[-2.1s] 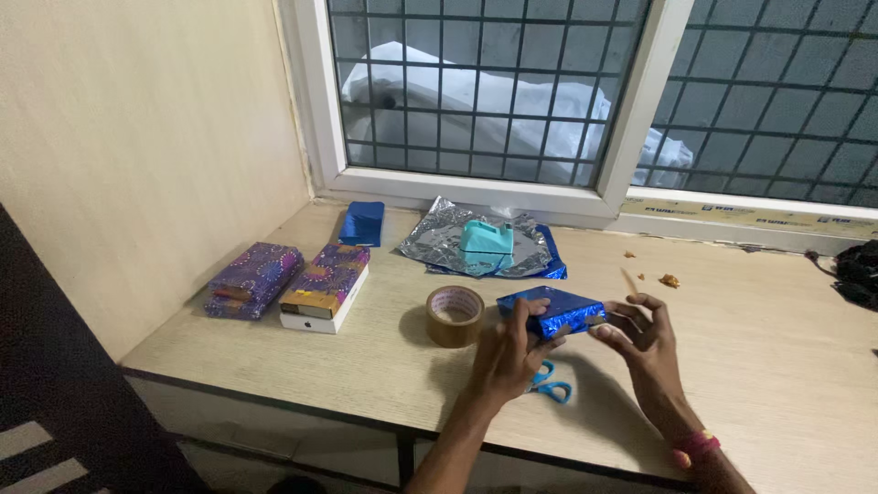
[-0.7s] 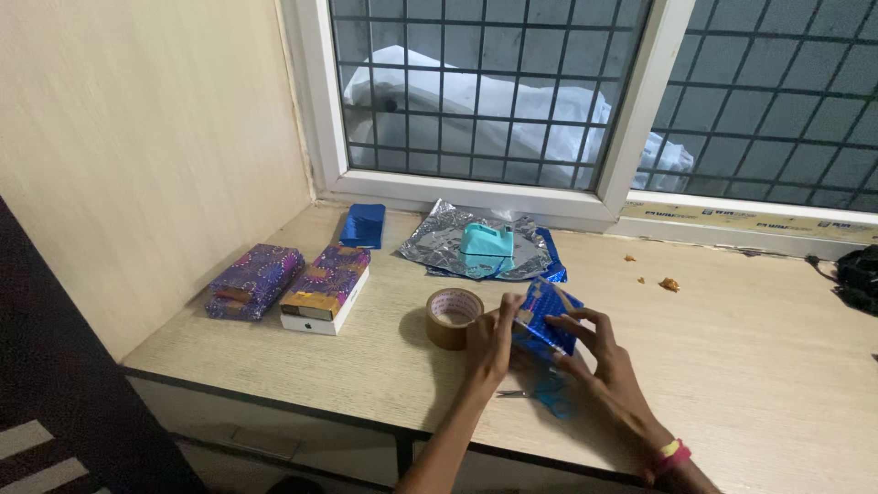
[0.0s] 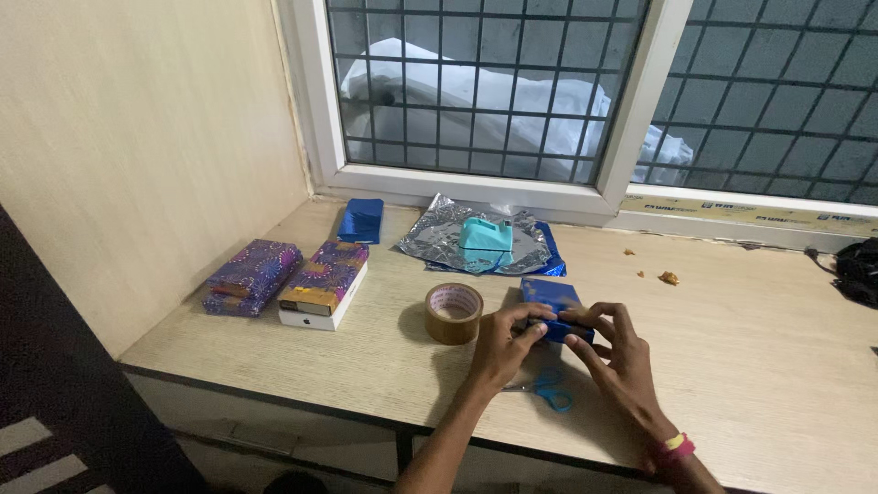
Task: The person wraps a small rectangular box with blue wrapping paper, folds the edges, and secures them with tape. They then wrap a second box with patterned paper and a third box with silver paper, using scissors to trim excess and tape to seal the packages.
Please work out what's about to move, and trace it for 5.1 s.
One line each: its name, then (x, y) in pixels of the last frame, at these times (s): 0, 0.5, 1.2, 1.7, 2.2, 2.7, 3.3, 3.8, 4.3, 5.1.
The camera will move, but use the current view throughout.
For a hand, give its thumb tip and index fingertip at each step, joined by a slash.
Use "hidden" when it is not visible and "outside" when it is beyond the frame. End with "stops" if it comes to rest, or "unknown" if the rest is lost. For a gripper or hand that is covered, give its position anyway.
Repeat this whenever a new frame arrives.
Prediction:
strip of brown tape: (560, 320) (554, 325) (551, 329) (557, 326) (555, 328) (556, 330) (557, 329) (560, 328) (561, 327) (562, 340)
left hand: (543, 326)/(553, 316) (546, 331)/(552, 317) (557, 343)/(554, 321) (551, 333)/(551, 318) (549, 332)/(554, 319) (558, 336)/(551, 322) (555, 332)/(551, 323) (550, 326)/(553, 319) (552, 324)/(551, 316) (544, 332)/(552, 325)
right hand: (573, 338)/(585, 318) (570, 336)/(569, 330) (571, 334)/(569, 323) (578, 329)/(570, 321) (575, 332)/(568, 322) (569, 336)/(568, 321) (566, 336)/(572, 329) (573, 334)/(578, 336) (575, 332)/(595, 336) (581, 333)/(609, 317)

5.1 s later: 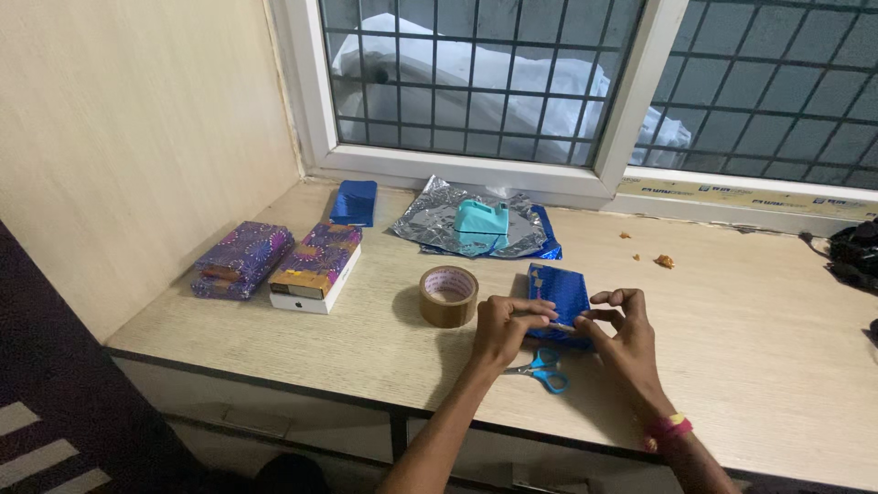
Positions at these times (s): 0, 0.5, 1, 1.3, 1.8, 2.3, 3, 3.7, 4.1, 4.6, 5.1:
blue foil-wrapped box: (560, 301) (561, 302) (558, 301) (556, 297) (552, 298) (552, 297) (583, 299) (580, 309) (573, 302) (572, 293) (572, 293)
crumpled brown tape scraps: (664, 261) (664, 261) (664, 261) (664, 261) (664, 261) (664, 261) (664, 261) (664, 261) (664, 261) (645, 259) hidden
left hand: (543, 318)/(551, 312) (546, 311)/(553, 309) (549, 321)/(548, 314) (542, 310)/(542, 309) (541, 317)/(540, 309) (553, 328)/(545, 306) (516, 307)/(502, 280) (536, 337)/(529, 298) (543, 346)/(545, 303) (543, 336)/(540, 300) (545, 334)/(541, 300)
right hand: (580, 320)/(608, 304) (572, 322)/(599, 306) (573, 321)/(591, 303) (570, 330)/(573, 310) (578, 326)/(574, 303) (565, 339)/(581, 299) (638, 306)/(637, 316) (589, 323)/(634, 297) (583, 327)/(590, 296) (627, 267)/(646, 262) (601, 241)/(599, 234)

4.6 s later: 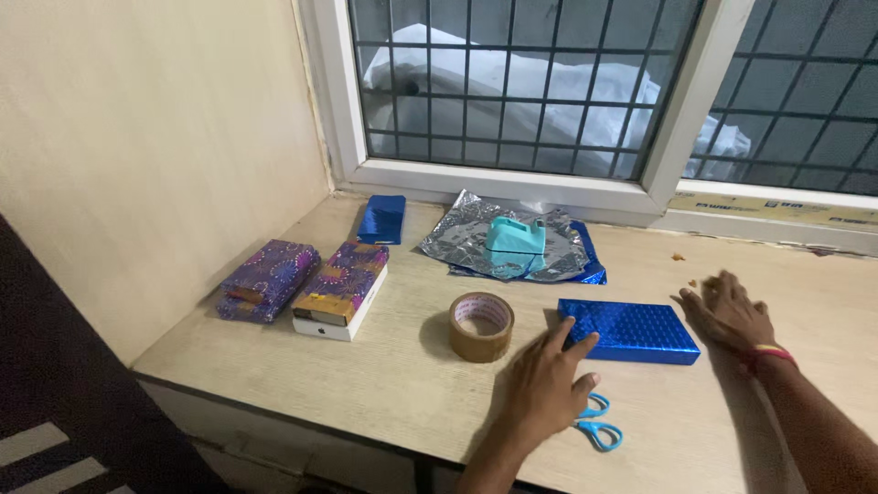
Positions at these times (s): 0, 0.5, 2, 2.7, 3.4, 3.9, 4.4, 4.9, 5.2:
blue foil-wrapped box: (626, 331) (626, 331) (655, 360) (652, 329) (643, 268) (645, 267) (653, 273) stops
left hand: (593, 382)/(589, 338) (596, 379)/(589, 337) (606, 391)/(614, 377) (621, 400)/(624, 358) (620, 327)/(617, 317) (614, 316)/(611, 311) (576, 297)/(582, 278) (519, 338)/(499, 308) (486, 364)/(482, 335)
right hand: (684, 294)/(705, 287) (653, 263)/(651, 255) unknown

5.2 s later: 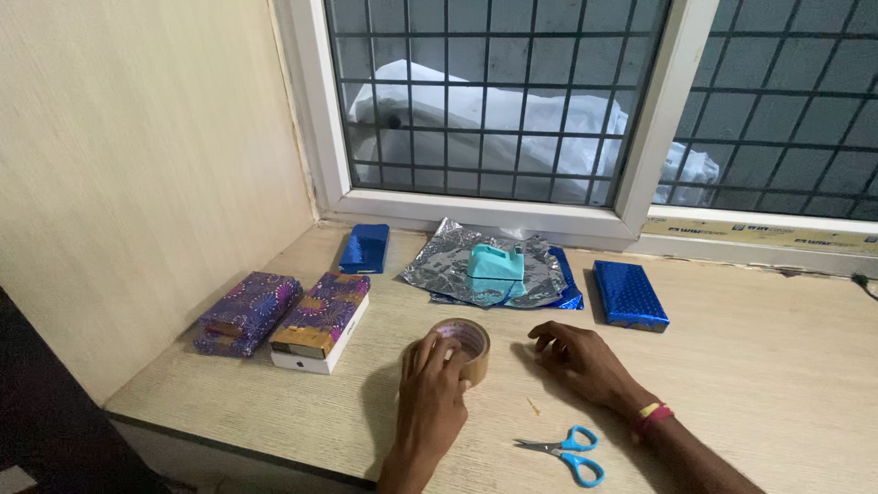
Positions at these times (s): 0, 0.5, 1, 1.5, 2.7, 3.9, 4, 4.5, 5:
brown tape roll: (457, 351) (382, 362) (361, 370) stops
blue-handled scissors: (564, 451) (564, 451) (564, 451) (564, 451) (564, 451) (564, 451) (564, 451) (674, 426) (685, 411)
purple patterned box with gold end: (321, 313) (321, 313) (327, 311) (351, 270) (559, 356) (553, 348) (555, 346) (562, 350) (564, 348)
left hand: (466, 387)/(462, 358) (374, 402)/(379, 363) (326, 349)/(285, 327) (377, 306)/(342, 288) (521, 328)/(516, 311) (496, 321)/(496, 315) (483, 321)/(492, 309) (526, 347)/(522, 323) (520, 320)/(510, 307)
right hand: (539, 357)/(532, 336) (550, 357)/(542, 343) (550, 358)/(544, 345) (556, 357)/(550, 345) (569, 343)/(565, 332) (561, 386)/(546, 370) (561, 405)/(548, 385) (652, 398)/(649, 389) (632, 331)/(633, 322)

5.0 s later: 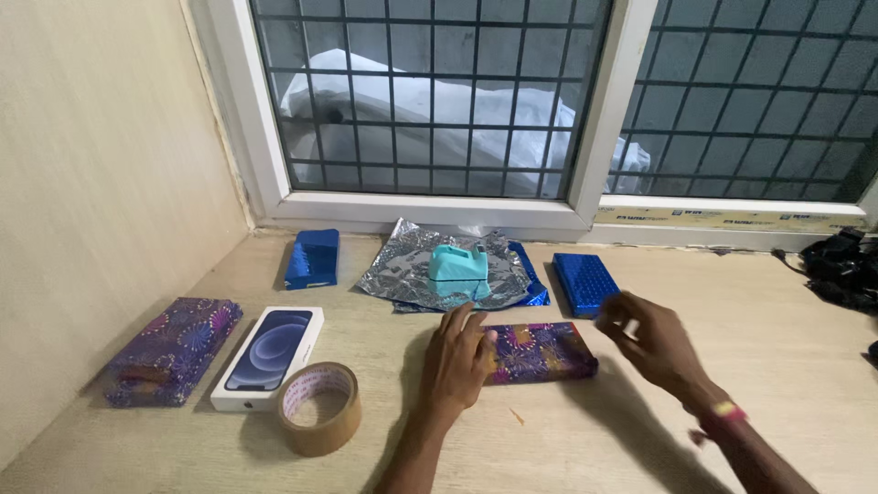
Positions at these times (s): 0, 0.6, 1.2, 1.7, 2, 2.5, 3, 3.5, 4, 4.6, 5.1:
blue-handled scissors: (667, 408) (687, 390) stops
purple patterned box with gold end: (538, 351) (533, 351) (533, 351) (533, 351) (533, 351) (549, 368) (580, 326) (539, 303) (391, 287) (367, 289) (367, 289)
teal tape dispenser: (458, 265) (456, 262) (517, 218) (582, 255) (586, 261) stops
silver and blue wrapping sheet: (440, 269) (440, 269) (440, 269) (440, 269) (448, 278) (455, 293) (455, 297) (472, 304) (509, 308) (503, 308) (500, 310)
left hand: (492, 329)/(480, 313) (487, 320)/(454, 303) (484, 319)/(458, 315) (481, 320)/(462, 313) (486, 325)/(466, 330) (485, 331)/(466, 319) (490, 354)/(476, 328) (487, 361)/(487, 338) (509, 362)/(492, 336) stops
right hand: (604, 326)/(604, 317) (473, 268)/(473, 230) (521, 233)/(542, 223) (574, 268)/(599, 248) (549, 338)/(542, 296) (567, 404)/(555, 331) (590, 370)/(601, 314) (545, 344)/(554, 289) (387, 309)/(391, 276) (326, 323)/(294, 293) (304, 363)/(253, 340)

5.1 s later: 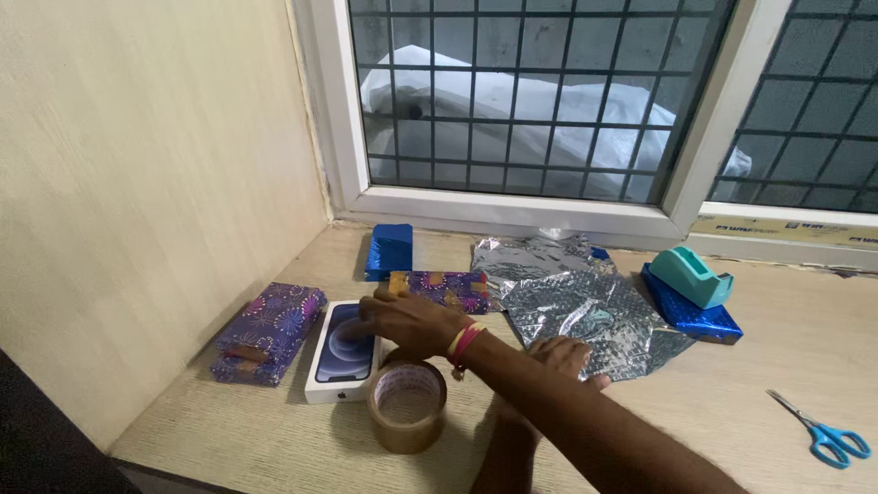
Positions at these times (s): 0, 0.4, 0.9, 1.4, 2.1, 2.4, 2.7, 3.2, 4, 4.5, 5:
white iPhone box: (346, 349) (346, 349) (353, 355) (395, 288) (632, 362) (618, 368) (613, 369) (624, 372) (638, 395) (639, 397) (657, 422)
silver and blue wrapping sheet: (593, 324) (595, 326) (594, 327) (608, 325) (614, 352) (613, 346) (612, 341) (611, 339) (629, 356) (628, 380) (653, 394)
left hand: (607, 379)/(580, 346) (606, 381)/(581, 356) (605, 380)/(581, 349) (593, 384)/(572, 354) (539, 344)/(551, 332) (540, 340)/(546, 327) (578, 348)/(560, 324) (607, 399)/(572, 328) (611, 439)/(590, 344) (557, 323)/(523, 287) (640, 439)/(626, 389)
right hand: (390, 360)/(345, 333) (393, 396)/(328, 332) (387, 378)/(304, 354) (410, 340)/(371, 254) (618, 395)/(618, 315) (603, 404)/(598, 327) (603, 415)/(592, 333) (704, 361)/(676, 347) (704, 333)/(711, 317) (732, 387)/(722, 386) (711, 458)/(706, 413)

